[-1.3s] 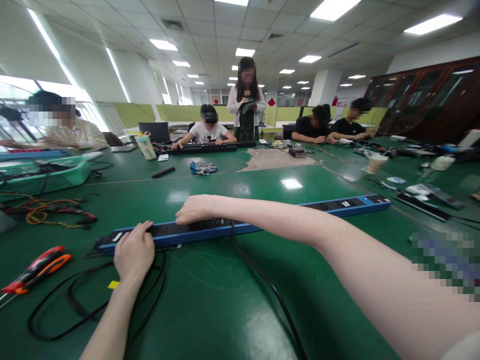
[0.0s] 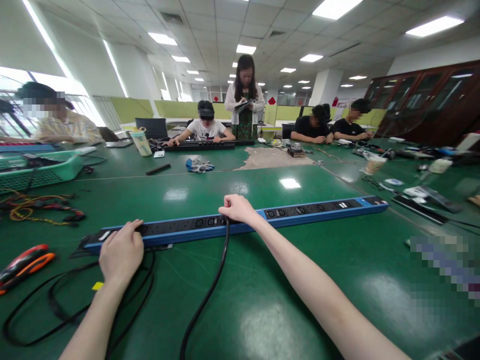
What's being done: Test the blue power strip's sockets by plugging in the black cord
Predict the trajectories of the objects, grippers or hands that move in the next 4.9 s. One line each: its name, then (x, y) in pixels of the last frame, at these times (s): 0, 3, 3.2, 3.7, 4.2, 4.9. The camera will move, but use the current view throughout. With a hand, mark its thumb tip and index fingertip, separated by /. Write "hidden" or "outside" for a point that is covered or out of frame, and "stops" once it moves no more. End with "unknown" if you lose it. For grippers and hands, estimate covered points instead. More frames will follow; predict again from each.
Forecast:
black power cord with plug: (220, 270) (220, 274) (240, 263) (263, 265) (260, 270) (261, 271)
left hand: (138, 232)/(141, 221) (210, 235)/(213, 215) stops
right hand: (222, 210)/(227, 211) (218, 208)/(227, 214) (234, 184)/(245, 195) (262, 201)/(271, 210) (259, 210)/(265, 212) (260, 210)/(264, 212)

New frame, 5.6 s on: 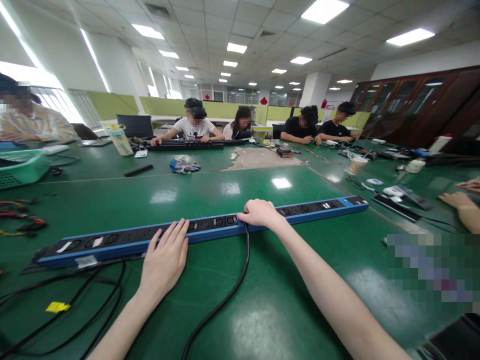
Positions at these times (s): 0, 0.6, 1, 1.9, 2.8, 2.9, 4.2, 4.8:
black power cord with plug: (241, 275) (241, 277) (249, 263) (287, 262) (280, 271) stops
left hand: (187, 243)/(191, 221) (188, 243)/(192, 221) (189, 243)/(193, 220) (265, 224)/(267, 209) stops
right hand: (238, 214)/(248, 217) (241, 213)/(247, 216) (249, 187)/(257, 199) (288, 197)/(293, 196) (279, 206)/(280, 205) stops

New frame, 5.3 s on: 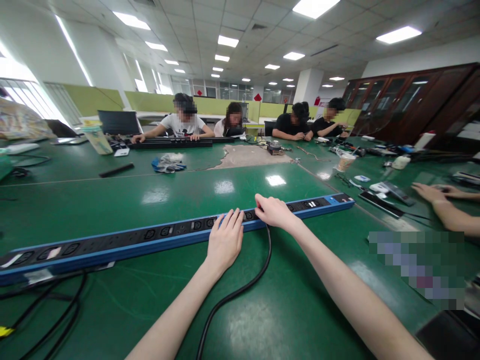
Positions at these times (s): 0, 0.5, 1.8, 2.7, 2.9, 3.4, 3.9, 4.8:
black power cord with plug: (257, 278) (256, 278) (277, 225) (261, 256) stops
left hand: (242, 228)/(246, 212) (243, 229)/(246, 212) (280, 237)/(287, 250) (229, 223)/(232, 211) stops
right hand: (259, 209)/(259, 206) (259, 208)/(260, 207) (284, 184)/(285, 184) (280, 195)/(284, 194) (277, 197)/(279, 196) (276, 201)/(281, 200) (277, 198)/(280, 196) (276, 200)/(283, 204)

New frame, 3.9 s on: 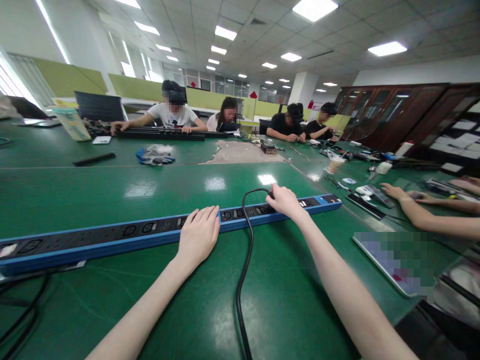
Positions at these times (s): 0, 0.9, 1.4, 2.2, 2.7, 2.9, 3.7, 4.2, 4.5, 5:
right hand: (270, 196)/(273, 194) (268, 198)/(275, 202) (272, 202)/(277, 205) (270, 203)/(276, 206) (269, 202)/(277, 206) (266, 200)/(276, 205) (267, 199)/(276, 203) stops

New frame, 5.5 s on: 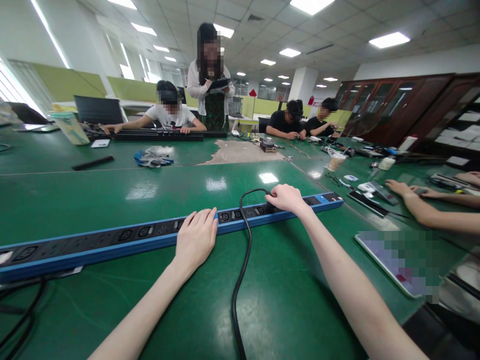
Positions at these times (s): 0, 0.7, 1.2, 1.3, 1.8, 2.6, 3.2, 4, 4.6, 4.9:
black power cord with plug: (247, 254) (256, 252) (269, 249) (272, 251) (276, 255) (273, 257) stops
right hand: (268, 195)/(277, 202) (295, 199)/(297, 196) (297, 194)/(302, 198) (293, 199)/(298, 196) (298, 202)/(297, 198) (290, 203)/(298, 205) stops

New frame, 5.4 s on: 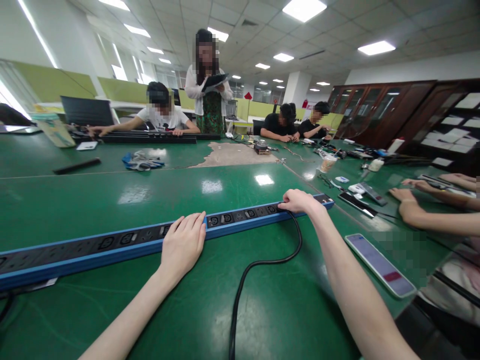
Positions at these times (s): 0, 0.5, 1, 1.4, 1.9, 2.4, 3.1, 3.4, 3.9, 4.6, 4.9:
black power cord with plug: (264, 262) (265, 262) (294, 250) (296, 252) (296, 253) (296, 253) (299, 253) (298, 254) (298, 253) (306, 255) (313, 251)
right hand: (279, 206)/(286, 208) (281, 205)/(289, 208) (316, 187)/(321, 193) (310, 200)/(316, 199) (309, 201)/(308, 197) (308, 202)/(309, 198) (308, 202)/(308, 199) (308, 202)/(309, 198) (306, 199)/(312, 199) (313, 193)/(318, 197) (326, 189)/(331, 189)

